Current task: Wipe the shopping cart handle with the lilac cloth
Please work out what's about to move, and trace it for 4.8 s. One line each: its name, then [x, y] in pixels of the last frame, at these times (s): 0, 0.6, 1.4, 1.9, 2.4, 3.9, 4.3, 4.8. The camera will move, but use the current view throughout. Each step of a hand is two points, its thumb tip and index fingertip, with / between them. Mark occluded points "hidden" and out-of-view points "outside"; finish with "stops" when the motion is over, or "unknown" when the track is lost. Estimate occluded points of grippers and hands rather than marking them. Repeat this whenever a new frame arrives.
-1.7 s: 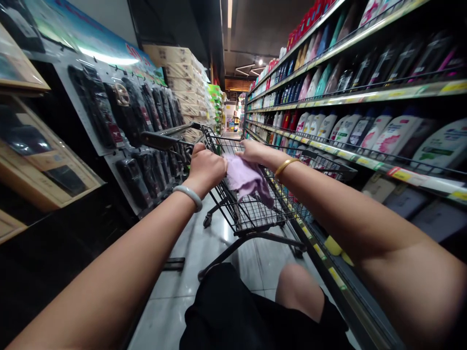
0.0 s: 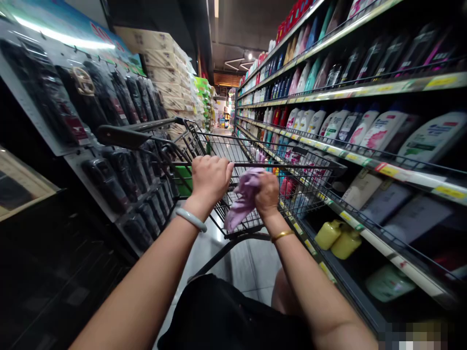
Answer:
lilac cloth: [245, 197] [241, 192] [256, 198] [244, 200] [261, 187] [278, 165] [282, 167] [283, 168]
black wire shopping cart: [230, 181] [242, 179] [244, 178] [244, 175] [239, 172] [242, 174] [246, 173] [251, 171]
left hand: [233, 163]/[228, 166] [230, 159]/[227, 169] [232, 174]/[236, 166] [235, 176]/[238, 173] [238, 180]/[243, 177] [236, 169]/[239, 161] [234, 167]/[234, 160] [229, 164]/[231, 158]
right hand: [252, 181]/[248, 175] [246, 192]/[243, 186] [260, 197]/[255, 189] [250, 199]/[246, 192] [267, 178]/[272, 177] [273, 176]/[278, 161] [279, 178]/[278, 165] [281, 178]/[286, 163]

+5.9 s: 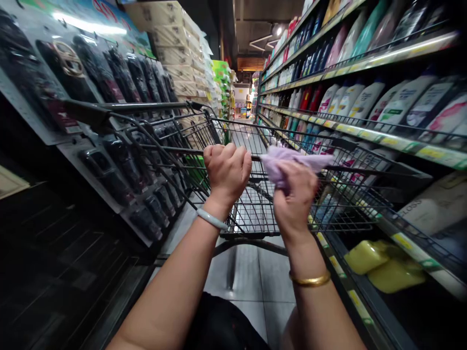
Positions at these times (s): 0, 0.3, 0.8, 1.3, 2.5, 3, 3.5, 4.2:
lilac cloth: [290, 165] [336, 167] [296, 169] [263, 183] [301, 179] [330, 177] [307, 171] [295, 187]
black wire shopping cart: [252, 178] [255, 178] [255, 179] [254, 178] [262, 180] [267, 177] [271, 179] [266, 175]
left hand: [251, 153]/[244, 164] [250, 154]/[243, 164] [250, 154]/[243, 163] [249, 154]/[243, 163] [229, 148]/[226, 159] [230, 146]/[235, 148] [276, 158]/[268, 166] [257, 152]/[251, 163]
right hand: [291, 184]/[286, 163] [313, 187]/[330, 166] [281, 190]/[285, 169] [266, 195]/[261, 179] [307, 193]/[300, 177] [322, 184]/[317, 166] [300, 188]/[290, 177] [298, 200]/[287, 188]

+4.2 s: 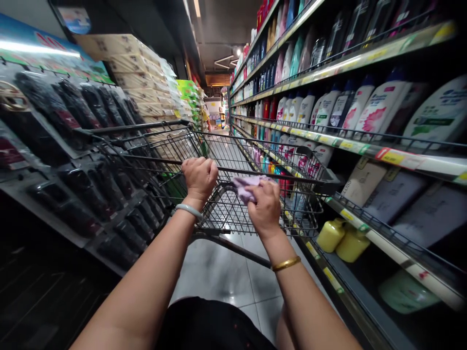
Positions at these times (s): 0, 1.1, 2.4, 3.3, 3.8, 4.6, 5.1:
lilac cloth: [248, 188] [222, 193] [218, 216] [221, 210] [210, 214] [192, 222] [194, 217]
black wire shopping cart: [223, 182] [216, 182] [207, 191] [206, 188] [205, 189] [205, 185] [182, 189]
left hand: [213, 164]/[211, 174] [218, 213]/[206, 193] [208, 209]/[207, 209] [216, 210]/[212, 207] unknown
right hand: [252, 198]/[242, 190] [224, 199]/[227, 186] [241, 183]/[246, 176] [230, 189]/[233, 176] [267, 179]/[277, 182] [257, 191]/[273, 195] [245, 193]/[247, 190]

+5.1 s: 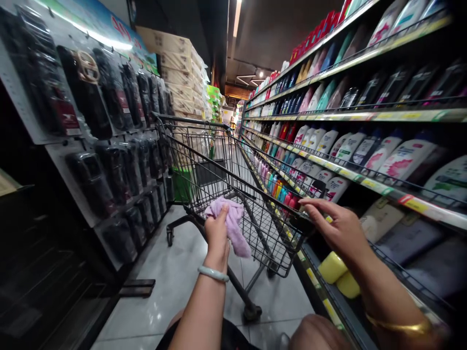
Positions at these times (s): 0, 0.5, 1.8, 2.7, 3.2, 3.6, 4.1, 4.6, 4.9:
lilac cloth: [229, 220] [217, 222] [233, 226] [221, 220] [234, 214] [228, 214] [229, 214] [263, 224] [273, 186]
black wire shopping cart: [230, 190] [227, 195] [229, 196] [235, 205] [254, 195] [262, 192] [265, 195] [260, 188] [245, 191]
left hand: [228, 205]/[225, 208] [225, 206]/[212, 211] [243, 220]/[225, 214] [223, 212]/[215, 209] [238, 207]/[228, 200] [231, 204]/[222, 198] [235, 206]/[222, 199] [231, 214]/[263, 215] [227, 205]/[235, 195]
right hand: [301, 207]/[295, 205] [290, 212]/[283, 225] [285, 215]/[274, 226] [254, 240]/[266, 239] [260, 218]/[252, 209] [273, 206]/[269, 211] [272, 208]/[268, 211] [251, 250]/[259, 211] [264, 188]/[265, 165]

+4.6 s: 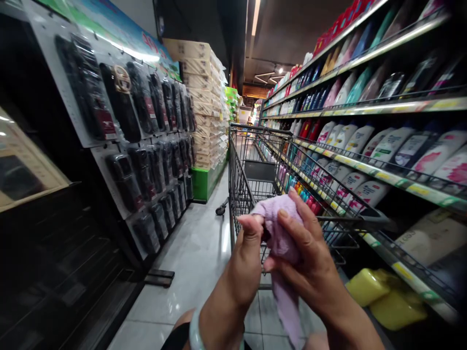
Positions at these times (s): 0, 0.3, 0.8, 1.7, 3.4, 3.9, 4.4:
lilac cloth: [281, 233] [293, 190] [270, 182] [248, 174] [265, 221] [269, 230] [272, 229]
black wire shopping cart: [277, 193] [261, 195] [252, 197] [245, 207] [258, 202] [259, 198] [258, 195]
left hand: [244, 220]/[280, 223] [241, 209]/[250, 198] [249, 219]/[247, 208] [277, 236]/[251, 212] [267, 235]/[250, 211] [267, 232]/[249, 208] [258, 223]/[244, 201]
right hand: [266, 261]/[276, 220] [282, 193]/[284, 167] [235, 203]/[223, 203] [230, 197]/[233, 196] [258, 203]/[266, 206] [277, 206]/[275, 201] unknown

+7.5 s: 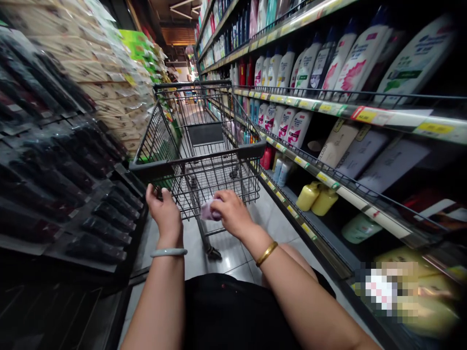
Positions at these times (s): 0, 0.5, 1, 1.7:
lilac cloth: [212, 209] [216, 192] [222, 192] [233, 186]
left hand: [165, 189]/[152, 183] [179, 184]/[143, 164] [250, 140]/[233, 154] [213, 141]/[207, 158]
right hand: [219, 207]/[209, 209] [222, 196]/[212, 196] [228, 194]/[220, 193] [240, 192]/[235, 182]

